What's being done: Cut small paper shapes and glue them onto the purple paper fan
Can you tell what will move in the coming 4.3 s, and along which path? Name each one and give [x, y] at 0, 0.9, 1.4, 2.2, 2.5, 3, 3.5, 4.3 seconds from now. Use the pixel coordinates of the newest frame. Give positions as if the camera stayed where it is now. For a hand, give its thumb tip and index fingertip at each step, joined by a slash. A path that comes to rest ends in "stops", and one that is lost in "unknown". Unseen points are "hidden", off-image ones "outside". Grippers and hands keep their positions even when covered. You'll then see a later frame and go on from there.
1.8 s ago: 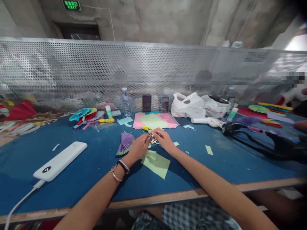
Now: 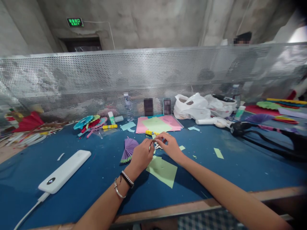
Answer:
tiny pale paper strip: [153, 141] [154, 141] [154, 142] [155, 141] [154, 141] [153, 140] [154, 139] [152, 154]
left hand: [153, 145]/[155, 142] [153, 144]/[157, 144] [152, 145]/[157, 143] [152, 145]/[155, 144] [151, 144]/[153, 145] [151, 144]/[152, 145] [148, 141]/[148, 146] [144, 139]/[145, 143]
right hand: [157, 140]/[155, 140] [158, 143]/[157, 141] [158, 143]/[158, 139] [159, 143]/[158, 142] [157, 143]/[155, 142] [155, 141]/[154, 142] [156, 140]/[154, 141] [154, 156]/[157, 156]

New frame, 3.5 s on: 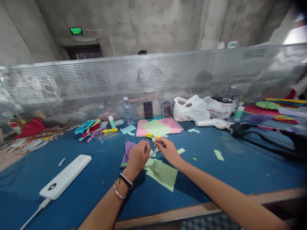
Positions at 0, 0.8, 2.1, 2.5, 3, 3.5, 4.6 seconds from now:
tiny pale paper strip: [153, 142] [152, 158] [153, 143] [152, 144] [152, 145] [153, 145] [154, 146]
right hand: [156, 143]/[154, 144] [154, 160]/[158, 159] [155, 143]/[157, 152] [153, 145]/[155, 154] [153, 145]/[156, 156] [154, 147]/[156, 153] [155, 146]/[158, 153]

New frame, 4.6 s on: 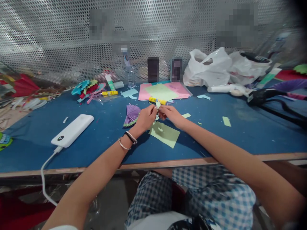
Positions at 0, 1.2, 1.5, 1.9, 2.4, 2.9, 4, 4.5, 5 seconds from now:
left hand: [157, 107]/[156, 115] [157, 108]/[156, 116] [157, 109]/[158, 116] [157, 109]/[157, 115] [155, 105]/[156, 112] [156, 105]/[159, 110] [158, 105]/[161, 107] stops
right hand: [159, 108]/[161, 115] [158, 110]/[160, 115] [158, 111]/[160, 116] [158, 110]/[160, 116] [162, 106]/[160, 102] [160, 108]/[157, 107] [164, 100]/[160, 105] [163, 105]/[159, 103] [162, 109]/[158, 106]

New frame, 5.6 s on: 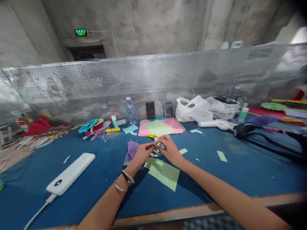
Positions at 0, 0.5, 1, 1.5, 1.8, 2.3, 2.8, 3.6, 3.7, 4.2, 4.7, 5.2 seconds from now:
left hand: [156, 147]/[158, 143] [157, 148]/[158, 142] [157, 147]/[156, 142] [154, 145]/[154, 139] [155, 145]/[154, 140] [155, 145]/[154, 140] [155, 146]/[155, 140] [156, 146]/[155, 139] [156, 145]/[154, 139] stops

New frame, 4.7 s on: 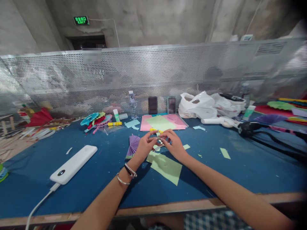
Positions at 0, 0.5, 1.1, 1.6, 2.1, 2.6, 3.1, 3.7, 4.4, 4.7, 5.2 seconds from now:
left hand: [159, 138]/[158, 132] [158, 138]/[158, 131] [159, 140]/[158, 132] [160, 141]/[160, 132] [162, 140]/[160, 136] [156, 137]/[156, 135] stops
right hand: [162, 139]/[159, 137] [163, 140]/[158, 138] [163, 138]/[159, 137] [161, 138]/[159, 139] [161, 140]/[158, 141] [167, 132]/[167, 132] [166, 134]/[164, 134] [165, 134]/[164, 134] [160, 138]/[158, 139] [160, 139]/[159, 140] [161, 138]/[160, 137]

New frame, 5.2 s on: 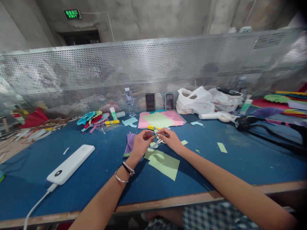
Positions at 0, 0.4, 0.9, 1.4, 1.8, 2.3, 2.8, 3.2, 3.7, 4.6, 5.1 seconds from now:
yellow glue stick: [155, 128] [155, 128] [155, 128] [155, 128] [155, 128] [155, 128] [160, 129] [173, 119] [177, 120] [172, 125] [163, 132]
right hand: [159, 135]/[157, 134] [157, 136]/[156, 135] [158, 135]/[158, 137] [158, 133]/[157, 136] [163, 129]/[162, 132] [162, 136]/[159, 131] [163, 135]/[164, 132] [172, 123]/[172, 120] [174, 120]/[174, 121] [169, 124]/[169, 123] [161, 132]/[160, 129]

